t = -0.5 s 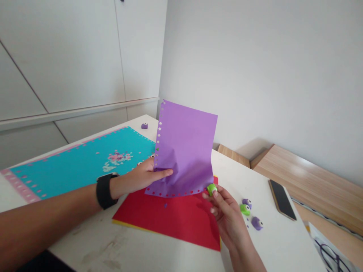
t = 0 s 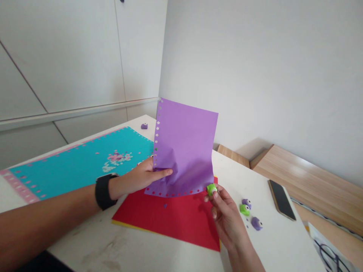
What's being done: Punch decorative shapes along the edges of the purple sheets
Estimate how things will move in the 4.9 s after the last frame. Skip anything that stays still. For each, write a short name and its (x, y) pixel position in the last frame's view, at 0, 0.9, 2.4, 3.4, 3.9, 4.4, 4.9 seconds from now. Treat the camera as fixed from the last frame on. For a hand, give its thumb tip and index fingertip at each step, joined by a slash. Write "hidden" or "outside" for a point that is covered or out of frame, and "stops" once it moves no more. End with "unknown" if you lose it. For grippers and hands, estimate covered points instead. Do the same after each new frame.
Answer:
left hand: (173, 172)/(176, 165) (174, 175)/(176, 172) (174, 173)/(176, 169) (174, 175)/(176, 171) (174, 175)/(175, 173) (174, 174)/(178, 171) (174, 171)/(177, 166)

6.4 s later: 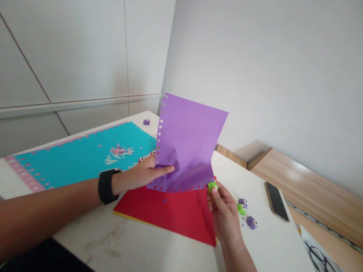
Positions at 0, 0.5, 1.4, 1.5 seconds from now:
purple paper sheet: (187, 144) (179, 138) (154, 114) (151, 106)
green craft punch: (213, 187) (217, 191) (180, 167) (175, 166)
left hand: (174, 169)/(178, 162) (172, 159)/(174, 153) (154, 134)/(157, 128) (147, 130)/(151, 122)
right hand: (213, 189)/(210, 184) (222, 186)/(215, 183) (179, 160)/(179, 164) (174, 160)/(175, 163)

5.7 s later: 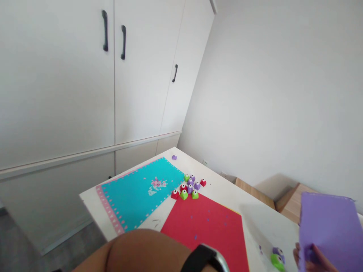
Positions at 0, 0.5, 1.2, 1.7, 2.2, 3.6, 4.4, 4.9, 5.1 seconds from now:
purple paper sheet: hidden (324, 219) (282, 232) (275, 226) (270, 221) (267, 217) (265, 218) (262, 223) (262, 215)

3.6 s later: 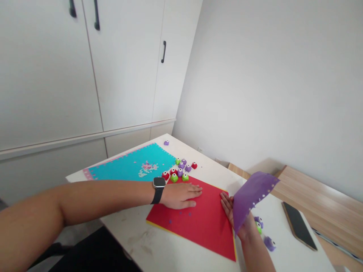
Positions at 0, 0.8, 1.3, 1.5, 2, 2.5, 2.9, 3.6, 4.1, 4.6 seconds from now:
purple paper sheet: (252, 193) (250, 194) (247, 198) (248, 192) (238, 188) (223, 187) (221, 191) (228, 176) (219, 178) (212, 182)
left hand: (197, 207)/(206, 195) (197, 256)/(212, 224) (168, 233)/(186, 201) (170, 262)/(192, 220) (159, 240)/(175, 203) (176, 182)/(183, 163) (201, 182)/(194, 184) (201, 185)/(196, 186) (196, 186)/(187, 185) (195, 179)/(191, 180)
right hand: (235, 198)/(234, 200) (233, 200)/(233, 201) (232, 203)/(234, 203) (233, 203)/(232, 200) (235, 201)/(238, 197) (235, 194)/(232, 191) (235, 194)/(230, 192) (223, 191)/(225, 190) (246, 199)/(246, 203) (263, 233)/(256, 223)

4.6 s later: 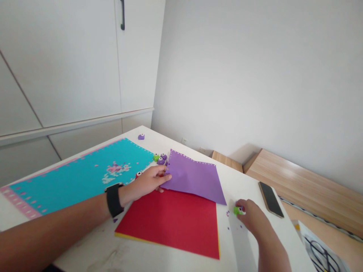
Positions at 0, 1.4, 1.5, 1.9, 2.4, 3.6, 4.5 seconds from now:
purple paper sheet: (194, 178) (178, 168) (177, 168) (176, 168) (177, 170) (183, 170) (186, 173)
green craft punch: (239, 211) (183, 196) (183, 197) (181, 197) (184, 195) (181, 196) (179, 197)
left hand: (175, 177)/(171, 178) (180, 184)/(181, 175) (180, 184)/(181, 174) (180, 184)/(181, 173) (180, 188)/(180, 182) (178, 196)/(178, 195) (177, 194)/(177, 189)
right hand: (243, 215)/(237, 207) (179, 201)/(185, 199) (179, 202)/(185, 199) (177, 202)/(183, 200) (180, 199)/(189, 195) (180, 202)/(180, 197) (178, 201)/(177, 200)

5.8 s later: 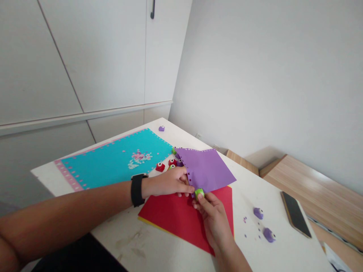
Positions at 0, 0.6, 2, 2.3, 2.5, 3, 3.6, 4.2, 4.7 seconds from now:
purple paper sheet: (205, 169) (204, 165) (207, 176) (210, 184) (222, 187) (221, 185) (210, 177) (216, 193) (215, 194)
green craft punch: (199, 193) (199, 196) (230, 184) (222, 159) (175, 148) (164, 155) stops
left hand: (197, 191)/(193, 185) (197, 182)/(192, 181) (196, 193)/(195, 197) (195, 202)/(195, 205) (193, 206)/(190, 210) (195, 198)/(193, 203) (197, 185)/(193, 194) (195, 199)/(182, 206) (173, 146)/(177, 143)
right hand: (199, 194)/(196, 195) (204, 192)/(200, 192) (233, 184)/(227, 180) (221, 163)/(220, 158) (175, 151)/(177, 146) (166, 146)/(171, 143) (215, 206)/(209, 199) (256, 212)/(260, 209) (256, 212)/(260, 210)

